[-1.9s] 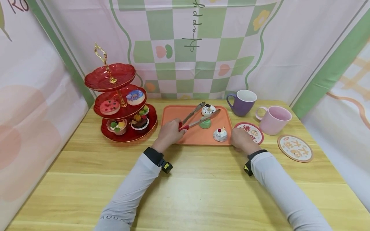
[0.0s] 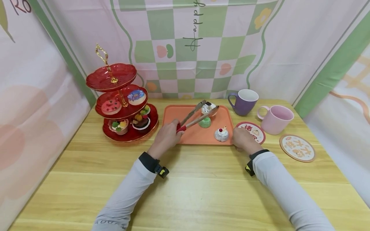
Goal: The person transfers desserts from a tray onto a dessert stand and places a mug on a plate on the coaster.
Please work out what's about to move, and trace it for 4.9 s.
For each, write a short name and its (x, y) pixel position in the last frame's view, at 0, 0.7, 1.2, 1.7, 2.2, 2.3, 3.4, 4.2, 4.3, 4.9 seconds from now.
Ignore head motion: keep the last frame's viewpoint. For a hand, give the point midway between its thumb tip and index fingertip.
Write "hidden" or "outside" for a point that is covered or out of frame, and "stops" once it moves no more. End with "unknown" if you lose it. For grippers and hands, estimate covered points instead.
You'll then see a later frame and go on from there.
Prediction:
metal tongs with red handle: (192, 118) (185, 121) (177, 120) (165, 123) (153, 124) (151, 123) (122, 123) (103, 125) (103, 125) (98, 128)
white donut with chocolate drizzle: (209, 109) (203, 108) (196, 108) (186, 109) (175, 107) (174, 107) (148, 100) (128, 104) (128, 104) (124, 108)
left hand: (188, 130) (179, 133) (169, 134) (158, 136) (146, 137) (143, 137) (114, 139) (93, 145) (92, 146) (88, 147)

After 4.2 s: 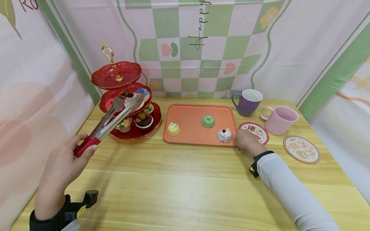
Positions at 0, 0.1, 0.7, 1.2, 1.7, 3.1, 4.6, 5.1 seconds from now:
metal tongs with red handle: (108, 123) (108, 123) (102, 126) (104, 125) (105, 123) (132, 134) (146, 142) (147, 142)
left hand: (97, 143) (97, 143) (92, 145) (94, 145) (94, 145) (119, 148) (135, 156) (137, 154)

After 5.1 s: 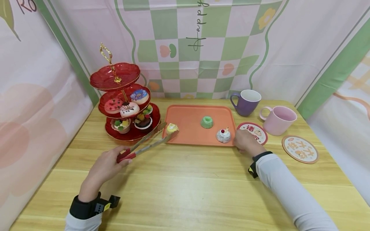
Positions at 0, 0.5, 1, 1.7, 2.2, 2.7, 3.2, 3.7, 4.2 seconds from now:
metal tongs with red handle: (146, 142) (146, 143) (146, 142) (143, 139) (135, 131) (131, 126) (125, 116) (119, 113) (104, 105)
yellow cake with cream topping: (172, 130) (171, 129) (171, 129) (169, 124) (164, 113) (161, 106) (157, 92) (153, 84) (137, 73)
left hand: (136, 155) (135, 156) (135, 157) (131, 154) (122, 147) (117, 142) (110, 137) (103, 134) (88, 131)

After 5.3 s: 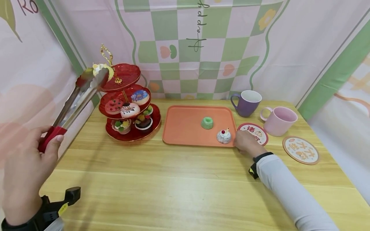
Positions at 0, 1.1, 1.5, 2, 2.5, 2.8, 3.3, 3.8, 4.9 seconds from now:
metal tongs with red handle: (72, 108) (70, 103) (71, 103) (72, 106) (78, 108) (85, 108) (102, 111) (120, 115) (150, 131)
left hand: (58, 133) (56, 119) (57, 122) (55, 127) (60, 134) (69, 134) (87, 136) (106, 137) (139, 144)

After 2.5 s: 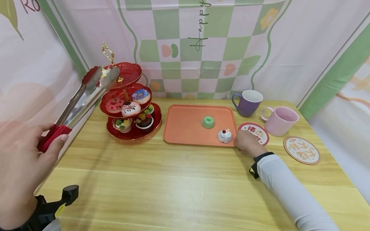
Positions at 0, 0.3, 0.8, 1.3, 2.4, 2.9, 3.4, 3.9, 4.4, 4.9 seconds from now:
metal tongs with red handle: (79, 107) (86, 107) (103, 109) (121, 114) (151, 130) (166, 136) (183, 140) (193, 141) (199, 140) (199, 140)
left hand: (61, 132) (70, 133) (88, 134) (107, 136) (140, 143) (156, 146) (172, 148) (181, 149) (188, 148) (187, 148)

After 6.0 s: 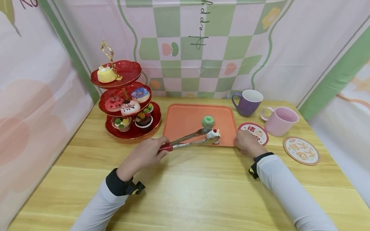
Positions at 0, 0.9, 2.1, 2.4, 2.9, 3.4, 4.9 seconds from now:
metal tongs with red handle: (187, 141) (179, 138) (143, 113) (137, 108) (122, 96) (115, 92) (102, 93)
white cream cake with cherry: (213, 135) (207, 132) (177, 97) (170, 88) (153, 70) (146, 63) (129, 67)
left hand: (175, 150) (166, 148) (129, 130) (122, 126) (109, 120) (101, 116) (89, 113)

